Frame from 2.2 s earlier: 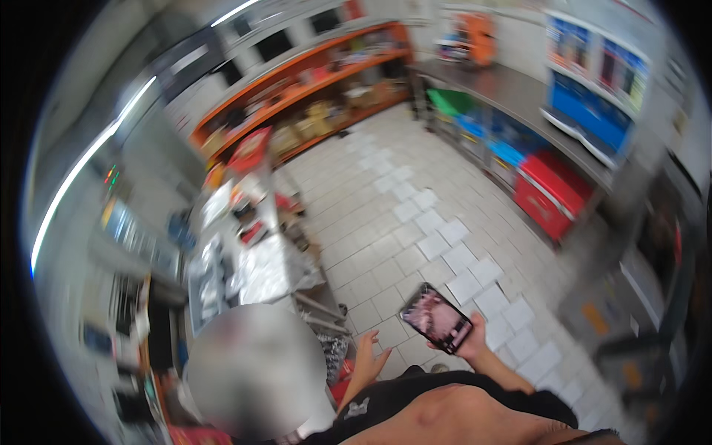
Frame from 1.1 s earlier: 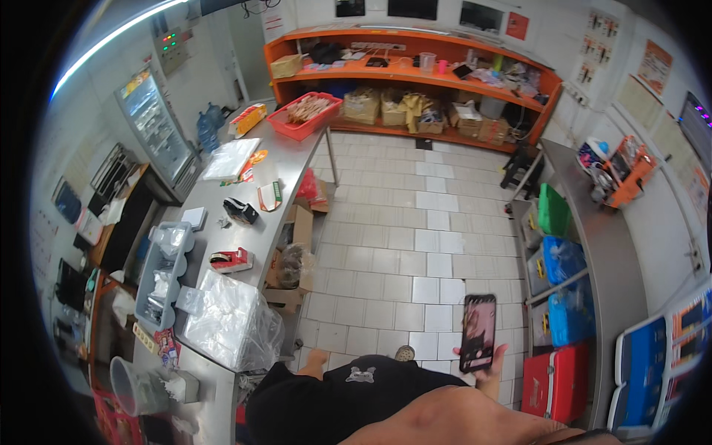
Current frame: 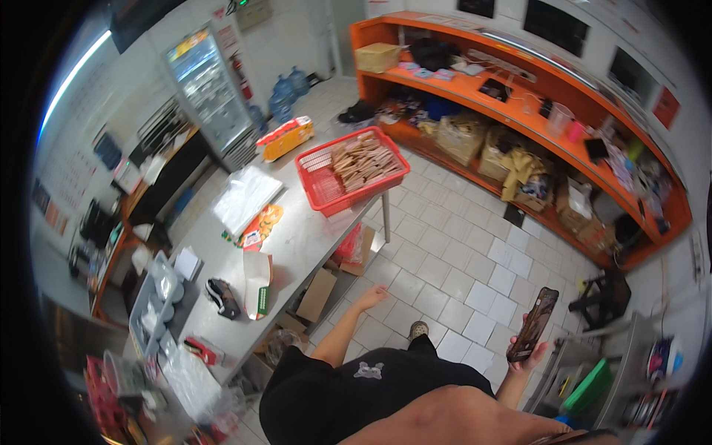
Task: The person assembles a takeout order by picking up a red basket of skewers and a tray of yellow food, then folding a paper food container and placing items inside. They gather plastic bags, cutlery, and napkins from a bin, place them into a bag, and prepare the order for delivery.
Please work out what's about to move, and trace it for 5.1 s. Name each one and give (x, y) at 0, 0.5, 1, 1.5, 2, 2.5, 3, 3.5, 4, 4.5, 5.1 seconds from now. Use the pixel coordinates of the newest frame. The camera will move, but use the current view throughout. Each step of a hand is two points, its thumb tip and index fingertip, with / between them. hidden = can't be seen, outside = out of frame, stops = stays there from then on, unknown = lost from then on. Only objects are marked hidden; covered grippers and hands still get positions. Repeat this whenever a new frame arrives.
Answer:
black smartphone: (533, 325) (483, 193) (451, 159) (452, 143) (468, 157) (410, 147) (323, 210) (256, 330) (190, 419) outside outside
left hand: (387, 295)/(386, 289) (317, 241)/(310, 239) (313, 206)/(305, 207) (344, 162)/(328, 151) (371, 182)/(355, 175) (382, 206)/(364, 204) (379, 323)/(370, 333) (339, 385)/(328, 390) outside outside outside
right hand: (551, 343)/(536, 313) (507, 194)/(477, 180) (474, 157)/(449, 152) (468, 136)/(452, 137) (483, 156)/(468, 155) (414, 139)/(402, 145) (333, 196)/(322, 205) (251, 312)/(246, 323) (184, 412)/(180, 413) outside (170, 444)/(167, 435)

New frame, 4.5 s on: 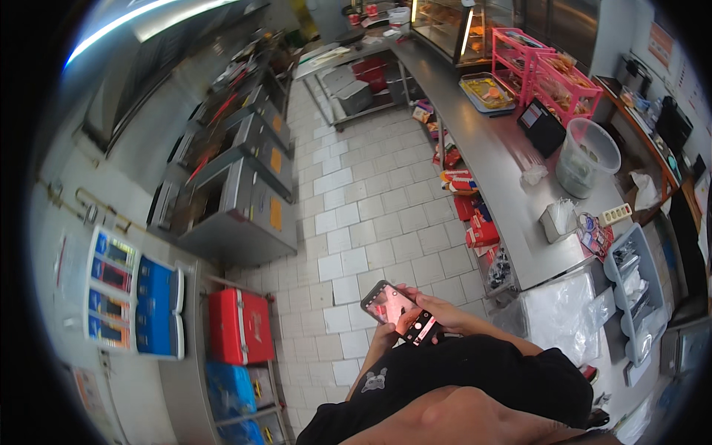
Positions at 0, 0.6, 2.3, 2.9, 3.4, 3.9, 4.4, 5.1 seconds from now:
black smartphone: (402, 314) (394, 191) (384, 133) (377, 142) (390, 134) (456, 150) (497, 246) (505, 432)
tray of yellow food with orange scoop: (486, 93) (486, 93) (486, 93) (486, 93) (485, 85) (503, 169) (486, 353) outside
left hand: (395, 325)/(403, 287) (382, 176)/(397, 178) (383, 121)/(393, 131) (375, 133)/(383, 140) (396, 126)/(402, 134) (458, 147)/(460, 159) (500, 243)/(495, 258) (506, 441)/(491, 441)
right hand: (416, 299)/(407, 291) (493, 193)/(504, 190) (483, 131)/(481, 133) (485, 122)/(490, 124) (476, 125)/(486, 123) (455, 220)/(477, 224) (416, 329)/(428, 350) (382, 423)/(377, 436)

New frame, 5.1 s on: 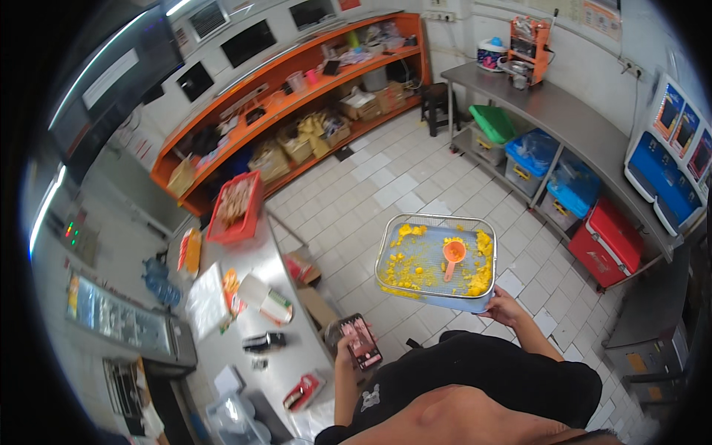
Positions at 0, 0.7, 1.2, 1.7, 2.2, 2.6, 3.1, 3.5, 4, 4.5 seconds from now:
black smartphone: (360, 342) (330, 247) (280, 186) (270, 132) (255, 119) (239, 110) (259, 115) (274, 114) (278, 144) (259, 205)
tray of yellow food with orange scoop: (436, 260) (346, 155) (306, 131) (303, 110) (286, 102) (284, 100) (277, 102) stops
left hand: (355, 334)/(367, 325) (343, 270)/(353, 272) (295, 219)/(304, 222) (280, 166)/(291, 169) (261, 151)/(270, 153) (238, 144)/(243, 146) (266, 143)/(273, 143) (283, 144)/(286, 145) (292, 179)/(291, 182) (272, 241)/(274, 245)
right hand: (487, 307)/(480, 285) (404, 168)/(394, 163) (347, 146)/(344, 143) (330, 128)/(331, 125) (302, 117)/(305, 115) (292, 116)/(297, 114) (289, 121)/(288, 123) (277, 152)/(277, 156) (260, 178)/(262, 184) (254, 184)/(254, 187)

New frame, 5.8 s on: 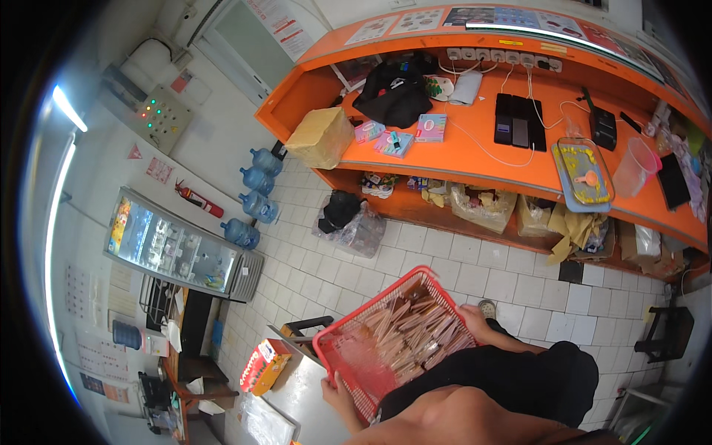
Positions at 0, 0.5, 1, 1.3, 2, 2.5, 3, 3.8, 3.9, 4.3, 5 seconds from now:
red basket of brown packets: (395, 339) (465, 207) (484, 164) (486, 152) (480, 147) (467, 153) stops
left hand: (337, 372)/(335, 378) (405, 208)/(401, 213) (440, 142)/(436, 152) (445, 124)/(441, 132) (455, 113)/(447, 111) (432, 221)/(426, 216) (483, 340)/(471, 338) (407, 432)/(400, 432) (391, 431)/(385, 431) outside outside
right hand: (457, 307)/(455, 316) (529, 204)/(523, 211) (543, 184)/(538, 193) (538, 186)/(529, 192) (504, 201)/(500, 207) (501, 221)/(501, 226) (481, 259)/(478, 257) (404, 352)/(399, 347) (379, 354)/(375, 350) (349, 366)/(350, 364) (362, 369)/(364, 365)

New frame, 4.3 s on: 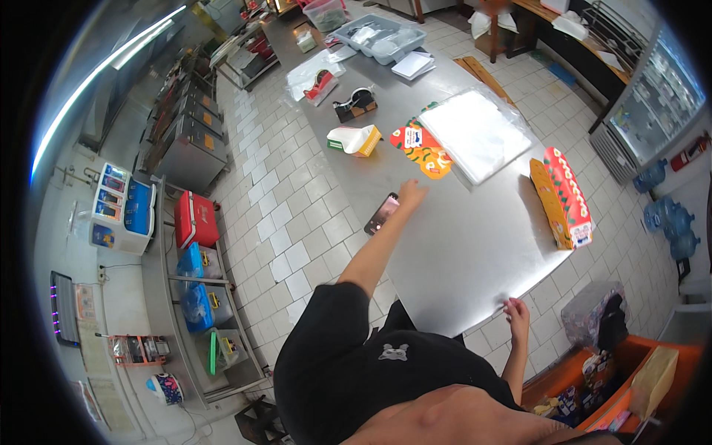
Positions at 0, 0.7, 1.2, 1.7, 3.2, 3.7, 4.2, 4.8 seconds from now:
colorful foldable paper food box: (422, 150) (428, 149) (429, 148) (461, 215) (446, 247) (443, 225) (461, 211) (443, 206)
left hand: (429, 188)/(414, 182) (415, 131)/(407, 128) (378, 150)/(381, 137) (401, 192)/(399, 177) (419, 211)/(431, 201) (415, 184)/(455, 214) (429, 244)/(450, 239) (398, 234)/(432, 226)
right hand: (509, 303)/(509, 300) (498, 330)/(499, 329) (471, 253)/(491, 238) (482, 264)/(516, 269) (486, 280)/(495, 274) (425, 275)/(433, 267) (453, 265)/(462, 267) (423, 265)/(487, 231)

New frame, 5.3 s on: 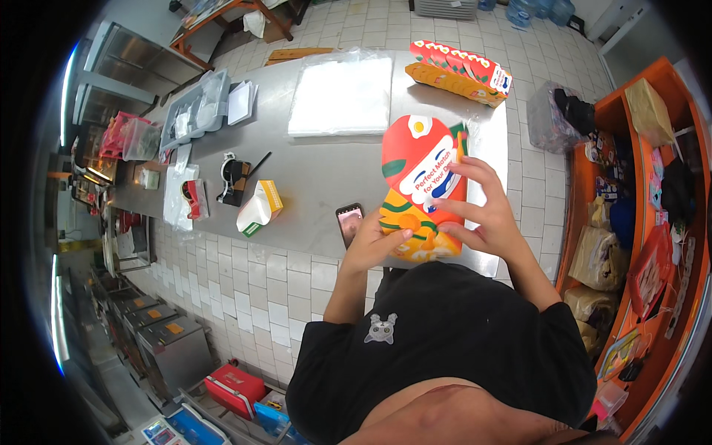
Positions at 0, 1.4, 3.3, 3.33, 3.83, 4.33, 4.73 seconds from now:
colorful foldable paper food box: (423, 189) (449, 243) (455, 179) (459, 177) (525, 207) (580, 214) (582, 187)
left hand: (409, 225)/(406, 195) (439, 246)/(445, 221) (442, 180)/(448, 122) (442, 185)/(446, 124) (524, 215)/(530, 186) (584, 236)/(584, 192) (583, 232)/(578, 213)
right hand: (444, 226)/(438, 203) (484, 217)/(467, 211) (468, 207)/(463, 185) (479, 188)/(481, 159) (538, 219)/(536, 184) (599, 240)/(597, 232) (596, 222)/(600, 216)

